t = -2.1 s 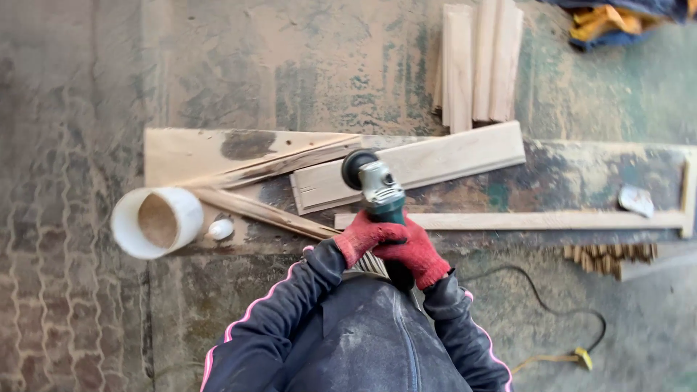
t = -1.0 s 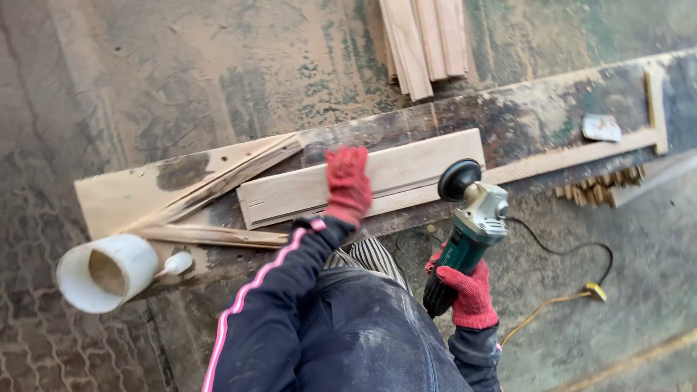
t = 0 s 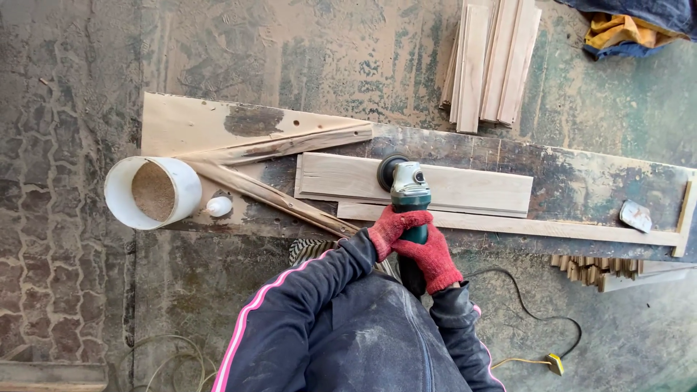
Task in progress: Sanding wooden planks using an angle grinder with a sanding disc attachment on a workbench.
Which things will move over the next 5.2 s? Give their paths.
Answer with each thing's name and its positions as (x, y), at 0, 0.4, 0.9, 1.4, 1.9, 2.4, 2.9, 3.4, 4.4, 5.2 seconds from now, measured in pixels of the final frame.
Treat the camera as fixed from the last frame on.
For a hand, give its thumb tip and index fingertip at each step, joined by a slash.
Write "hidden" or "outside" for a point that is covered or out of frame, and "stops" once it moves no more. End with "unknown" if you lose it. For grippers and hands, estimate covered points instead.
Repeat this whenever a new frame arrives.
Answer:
green angle grinder with sanding disc: (411, 207) (406, 209) (384, 205) (436, 206) (423, 212) (500, 295) (498, 254) (433, 207) (396, 211) (477, 217)
wide grooved wooden plank: (414, 185) (414, 185) (414, 185) (414, 185) (414, 185) (419, 153) (420, 177) (413, 186) stops
left hand: (433, 214)/(422, 209) (427, 217)/(416, 213) (410, 210)/(401, 207) (454, 218)/(443, 209) (403, 241)/(420, 200) (412, 145)/(409, 128) (411, 169)/(417, 148) (435, 216)/(427, 203) (327, 209)/(322, 184) (324, 208)/(324, 183)
right hand: (388, 244)/(407, 228) (383, 246)/(403, 233) (363, 244)/(382, 225) (409, 238)/(424, 231) (397, 254)/(412, 231) (463, 320)/(474, 299) (463, 284)/(474, 269) (410, 236)/(424, 227) (375, 246)/(395, 223) (443, 241)/(464, 229)

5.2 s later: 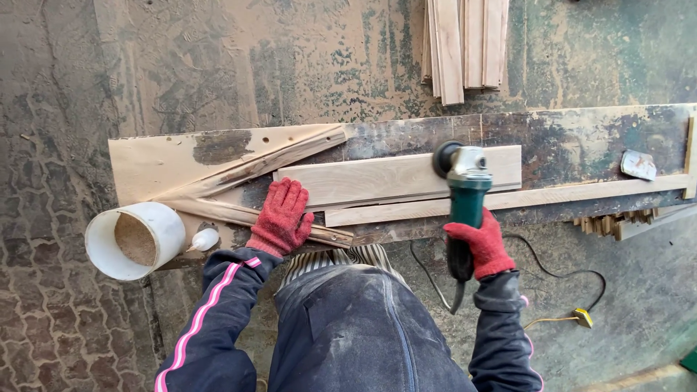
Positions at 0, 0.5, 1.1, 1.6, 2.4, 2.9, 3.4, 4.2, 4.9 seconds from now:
green angle grinder with sanding disc: (466, 196) (443, 198) (421, 213) (406, 213) (471, 190) (484, 190) (432, 195) stops
left hand: (312, 213)/(307, 189) (311, 214)/(306, 190) (311, 214)/(306, 191) (310, 213)/(306, 188) (358, 167)/(353, 155) (356, 167)/(354, 156) stops
right hand: (436, 226)/(456, 210) (417, 234)/(436, 214) (395, 253)/(416, 227) (388, 255)/(404, 223) (439, 222)/(459, 208) (447, 220)/(468, 203) (412, 231)/(428, 204) (414, 233)/(429, 203) (408, 234)/(424, 203)

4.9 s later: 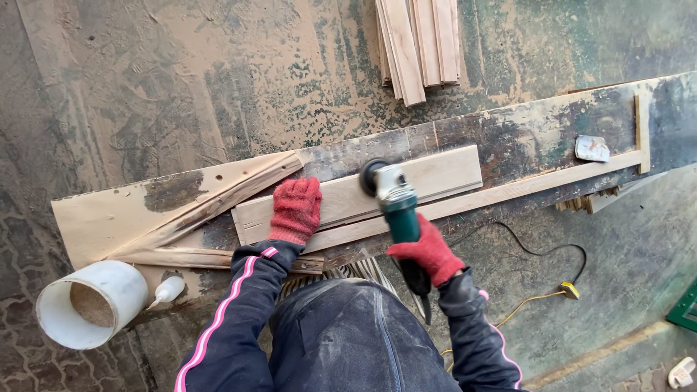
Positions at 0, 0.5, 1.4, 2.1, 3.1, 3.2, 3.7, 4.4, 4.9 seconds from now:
green angle grinder with sanding disc: (400, 211) (448, 198) (460, 189) (397, 215) (412, 228) (391, 235) (414, 216) (351, 250) (447, 204)
left hand: (319, 193)/(317, 182) (318, 193)/(315, 182) (318, 192)/(315, 182) (318, 191)/(316, 181) (312, 194)/(312, 171) (309, 191)/(311, 168) (306, 188)/(305, 163) (297, 184)/(295, 159) (302, 186)/(301, 161)
right hand: (381, 255)/(395, 218) (423, 231)/(439, 209) (435, 220)/(450, 198) (382, 260)/(393, 216) (388, 268)/(407, 235) (369, 276)/(388, 241) (384, 250)/(405, 226) (338, 292)/(355, 243) (417, 238)/(438, 214)

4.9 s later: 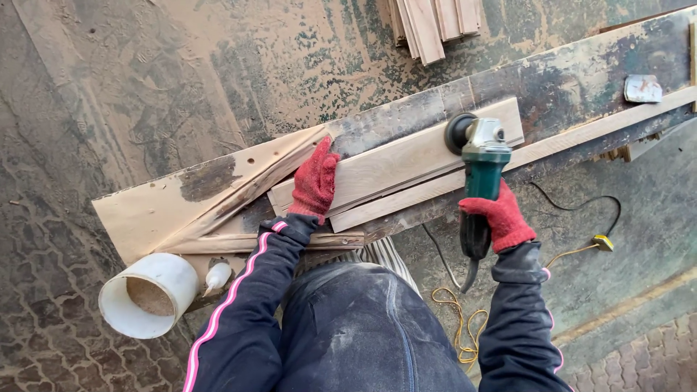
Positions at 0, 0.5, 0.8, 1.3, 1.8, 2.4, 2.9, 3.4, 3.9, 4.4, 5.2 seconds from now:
green angle grinder with sanding disc: (482, 172) (421, 194) (518, 162) (596, 176) (651, 182) (650, 176) (589, 171) (449, 178) (458, 167) (467, 163) (518, 153)
wide grooved wooden plank: (396, 160) (396, 160) (396, 160) (415, 151) (460, 103) (416, 142) (414, 145) (409, 141) stops
left hand: (332, 162)/(328, 137) (336, 160)/(334, 141) (356, 163)/(338, 146) (400, 173)/(378, 161) (495, 135)/(471, 128) (438, 159)/(448, 166) (355, 150)/(346, 138) (348, 149)/(342, 142) (347, 148)/(342, 141) (351, 150)/(341, 144) (360, 165)/(334, 148)
right hand: (452, 209)/(472, 183) (403, 235)/(418, 202) (490, 193)/(504, 176) (569, 211)/(568, 184) (629, 215)/(617, 185) (631, 210)/(616, 179) (572, 209)/(567, 177) (444, 220)/(450, 183) (446, 211)/(452, 177) (457, 206)/(464, 175) (500, 190)/(510, 162)

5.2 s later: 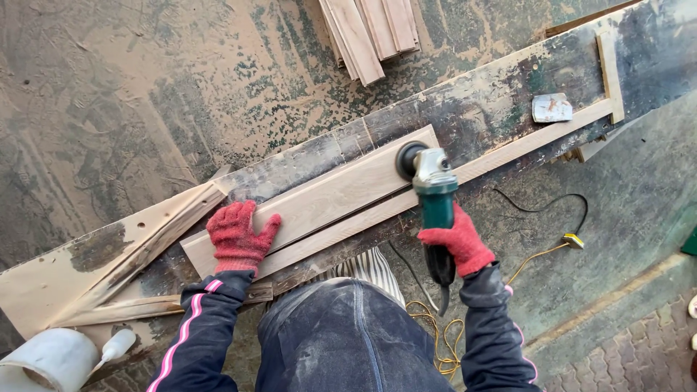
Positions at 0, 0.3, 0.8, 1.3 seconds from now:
green angle grinder with sanding disc: (435, 199) (445, 193) (360, 229) (309, 255)
left hand: (282, 217)/(254, 203) (280, 217)/(253, 204) (240, 220)/(237, 195) (232, 214)/(238, 195)
right hand: (415, 240)/(430, 207) (420, 229)/(436, 201) (345, 276)/(359, 233) (310, 301)/(314, 249)

